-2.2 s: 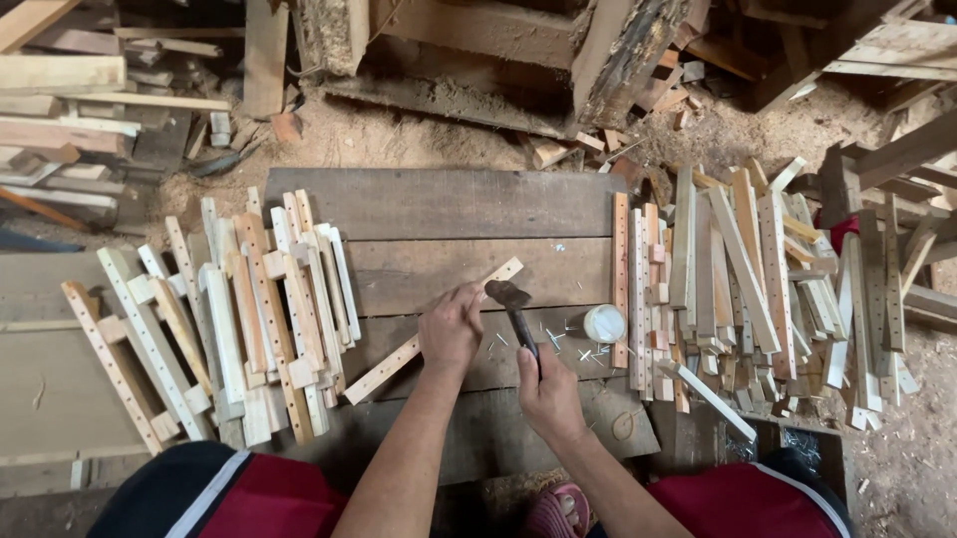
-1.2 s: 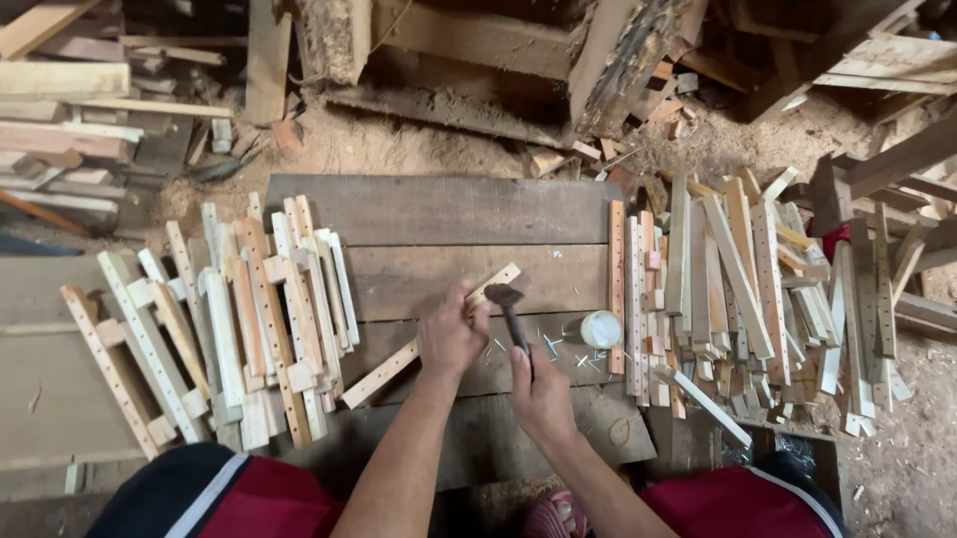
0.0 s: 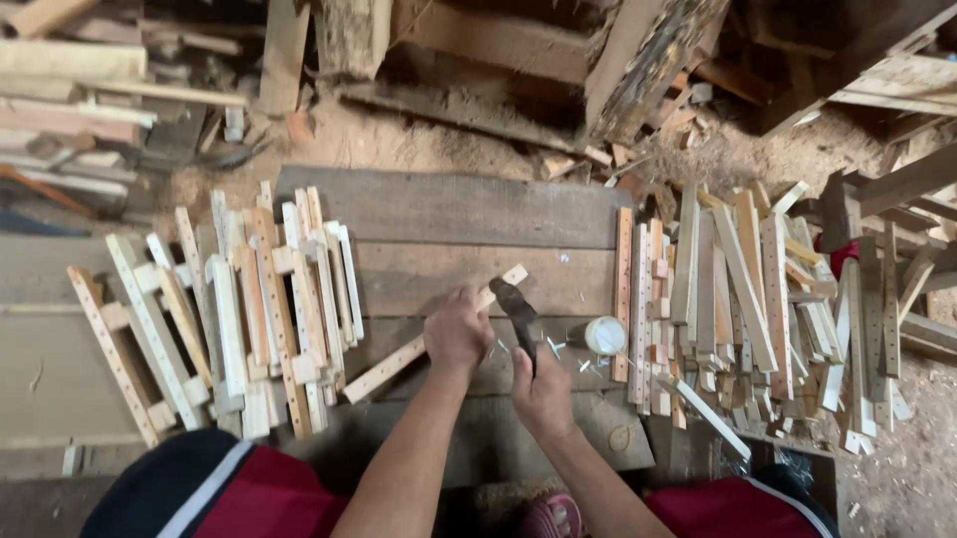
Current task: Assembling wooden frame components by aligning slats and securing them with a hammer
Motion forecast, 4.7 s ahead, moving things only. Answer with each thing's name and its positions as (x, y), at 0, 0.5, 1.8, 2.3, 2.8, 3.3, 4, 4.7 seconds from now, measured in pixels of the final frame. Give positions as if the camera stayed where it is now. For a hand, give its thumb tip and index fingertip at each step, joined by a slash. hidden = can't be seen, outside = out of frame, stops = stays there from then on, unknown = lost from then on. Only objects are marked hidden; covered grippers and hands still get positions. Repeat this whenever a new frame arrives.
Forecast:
hammer: (523, 324) (529, 309) (517, 313) (520, 326) (539, 327) (540, 302) (533, 305) (509, 311)
left hand: (481, 313)/(473, 301) (476, 309)/(470, 299) (532, 330)/(527, 321) (480, 292)/(484, 285) (475, 287)/(483, 282) (475, 292)/(481, 288) (486, 306)/(475, 281) (474, 311)/(467, 280)
right hand: (516, 348)/(520, 364) (534, 333)/(528, 336) (549, 331)/(546, 325) (505, 335)/(517, 348) (520, 350)/(518, 363) (531, 326)/(520, 343) (532, 335)/(516, 339) (503, 332)/(503, 354)

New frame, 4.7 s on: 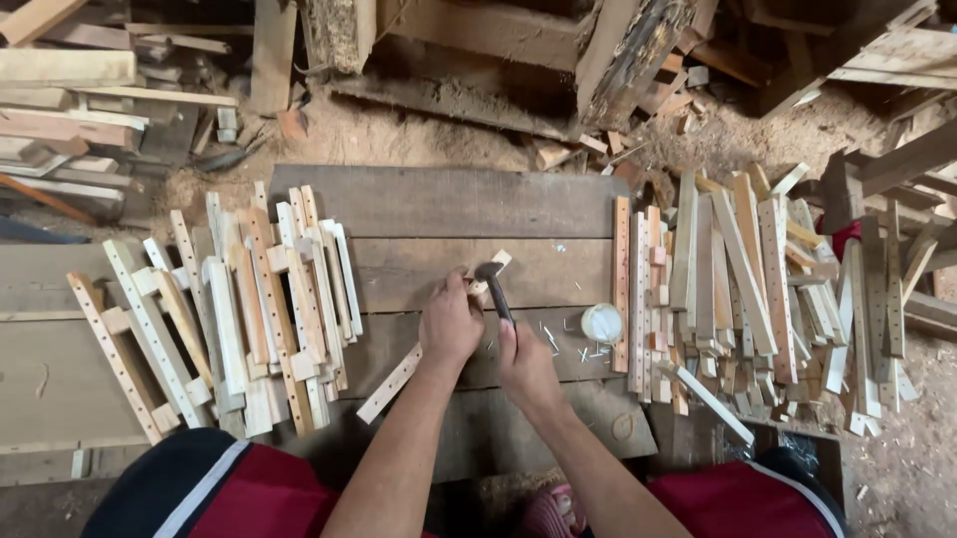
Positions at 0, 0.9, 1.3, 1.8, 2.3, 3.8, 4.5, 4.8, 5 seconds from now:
hammer: (499, 302) (592, 343) (592, 343) (592, 343) (592, 343) (553, 287) (527, 292) (527, 295) (514, 298)
long drilled wooden slat assembly: (434, 336) (455, 300) (472, 296) (431, 320) (430, 326) stops
left hand: (473, 302)/(465, 271) (427, 260)/(426, 274) (503, 332)/(517, 300) (466, 299)/(459, 296) (483, 300)/(479, 293) (465, 293)/(471, 281) (470, 288)/(474, 280) (475, 286)/(477, 278) (480, 296)/(470, 277)
right hand: (502, 322)/(503, 344) (531, 317)/(529, 315) (549, 300)/(545, 308) (499, 337)/(500, 342) (496, 292)/(495, 289) (536, 316)/(536, 287) (517, 335)/(532, 294) (521, 332)/(527, 301) (514, 334)/(517, 300)

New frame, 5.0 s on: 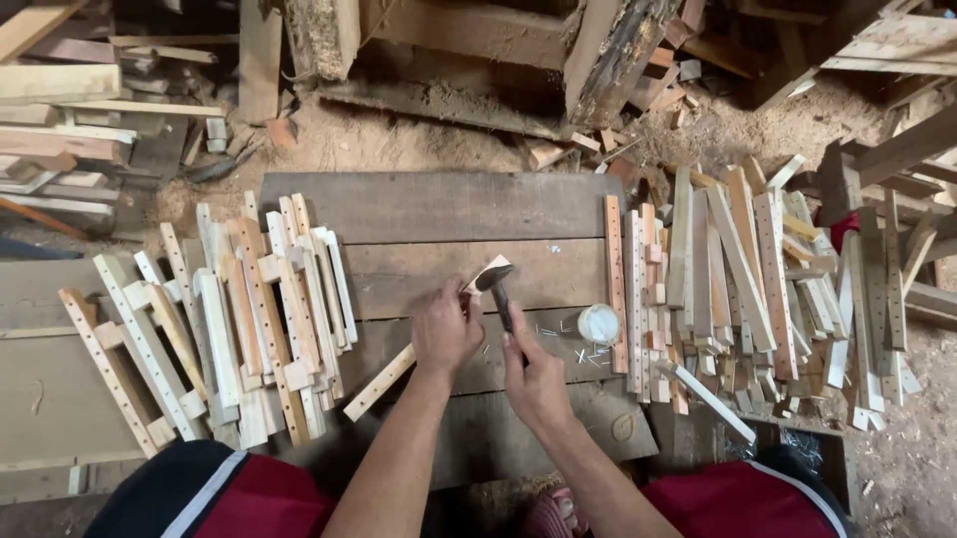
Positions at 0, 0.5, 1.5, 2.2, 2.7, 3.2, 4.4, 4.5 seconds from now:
hammer: (502, 305) (508, 296) (491, 307) (554, 318) stops
long drilled wooden slat assembly: (426, 338) (423, 339) (423, 339) (458, 322) (377, 333) (212, 338) (302, 319) (302, 319)
left hand: (474, 302)/(464, 283) (472, 300)/(464, 286) (466, 306)/(459, 281) (460, 321)/(450, 312) (400, 301)/(405, 313) (235, 321)/(237, 319) (611, 349)/(607, 341) (616, 348)/(613, 338)
right hand: (508, 340)/(510, 305) (508, 331)/(513, 297) (497, 340)/(497, 305) (551, 324)/(558, 312) (417, 343)/(405, 344) (278, 346)/(257, 340) (624, 363)/(620, 360) (644, 354)/(639, 350)

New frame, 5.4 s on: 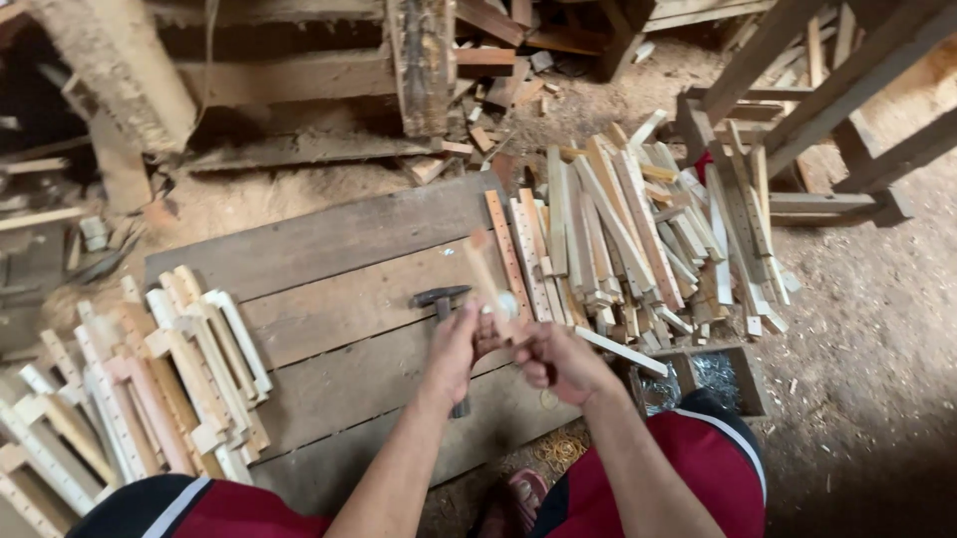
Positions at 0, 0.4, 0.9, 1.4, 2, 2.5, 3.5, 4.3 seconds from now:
hammer: (443, 311) (443, 311) (443, 311) (443, 311) (443, 311) (443, 311) (454, 340) (437, 314)
short wooden slat with blocks: (490, 287) (434, 329) (434, 345) (394, 351) (387, 374) (387, 379) (367, 354) (368, 356)
left hand: (469, 302)/(489, 304) (424, 319)/(428, 323) (433, 325)/(435, 325) (393, 357)/(391, 344) (412, 348)/(400, 336) (436, 360)/(437, 351) (373, 327)/(373, 323) (386, 316)/(390, 309)
right hand: (528, 322)/(521, 336) (529, 316)/(538, 312) (517, 335)/(523, 334) (497, 352)/(496, 349) (462, 349)/(460, 346) (439, 345)/(440, 340) (445, 366)/(467, 356) (436, 340)/(435, 336)

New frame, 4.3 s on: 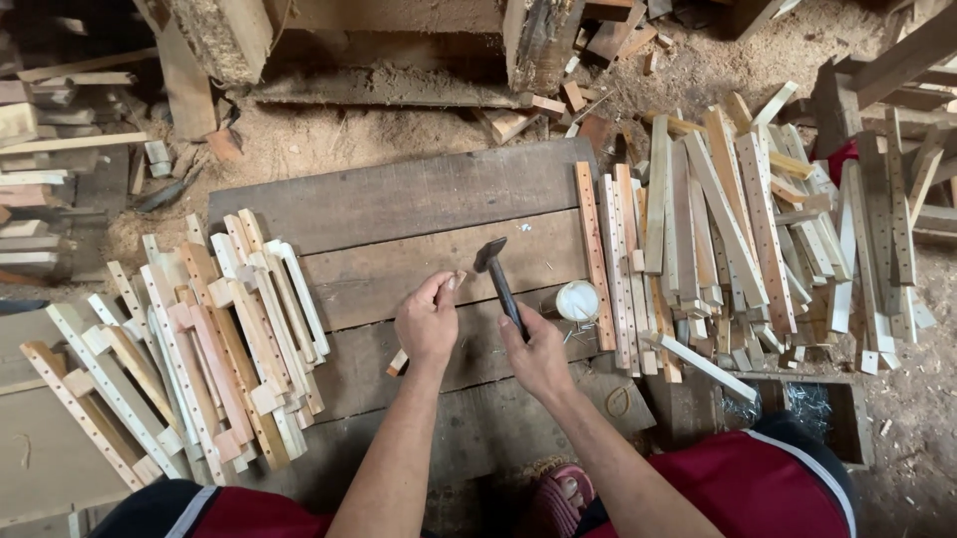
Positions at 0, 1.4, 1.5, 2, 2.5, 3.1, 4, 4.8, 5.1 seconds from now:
hammer: (504, 291) (466, 304) (465, 307) (485, 294) (498, 294) (469, 302) (506, 310) (499, 339) (499, 339)
left hand: (449, 286)/(454, 279) (459, 292)/(458, 279) (456, 293)/(458, 284) (452, 291)/(455, 303) (456, 293)/(439, 260) (453, 298)/(441, 272) (458, 303)/(454, 274) (453, 313)/(460, 293) (463, 299)/(453, 270)
right hand: (503, 322)/(500, 316) (486, 331)/(479, 298) (486, 334)/(479, 303) (501, 326)/(493, 313) (508, 322)/(492, 303) (485, 323)/(496, 350) (515, 330)/(503, 342) (522, 319)/(526, 315) (529, 326)/(538, 328)

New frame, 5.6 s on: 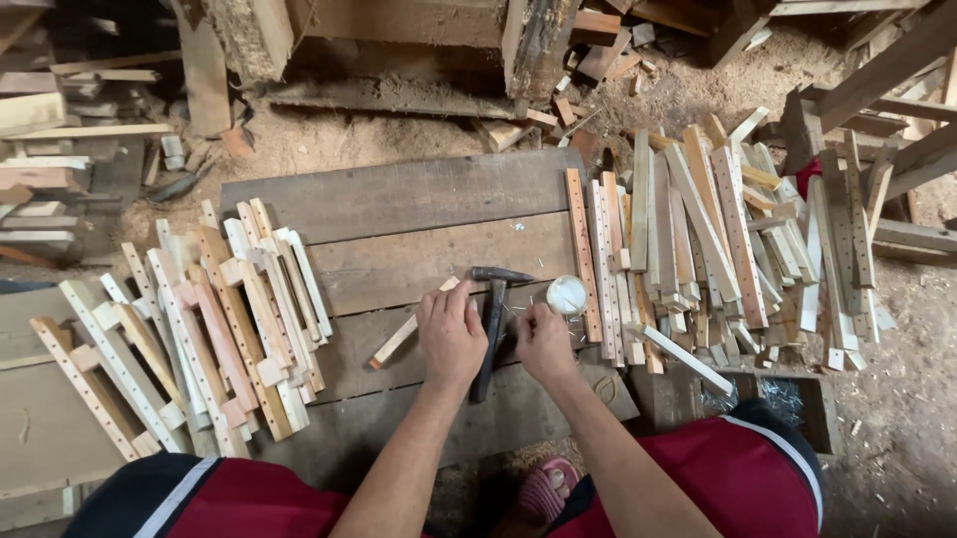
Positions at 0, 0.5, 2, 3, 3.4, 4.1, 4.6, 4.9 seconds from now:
hammer: (495, 317) (495, 317) (481, 315) (482, 311) (487, 314) (490, 304) (472, 311) (472, 311)
left hand: (475, 304)/(471, 284) (482, 319)/(486, 318) (442, 295)/(447, 291) (450, 304)/(443, 296) (448, 299)/(444, 300) stops
right hand: (522, 322)/(525, 323) (488, 307)/(488, 307) (491, 344)/(489, 347) (484, 339)/(486, 350) (489, 341)/(489, 352) (486, 332)/(488, 350) (476, 331)/(487, 351) (477, 331)/(490, 349)

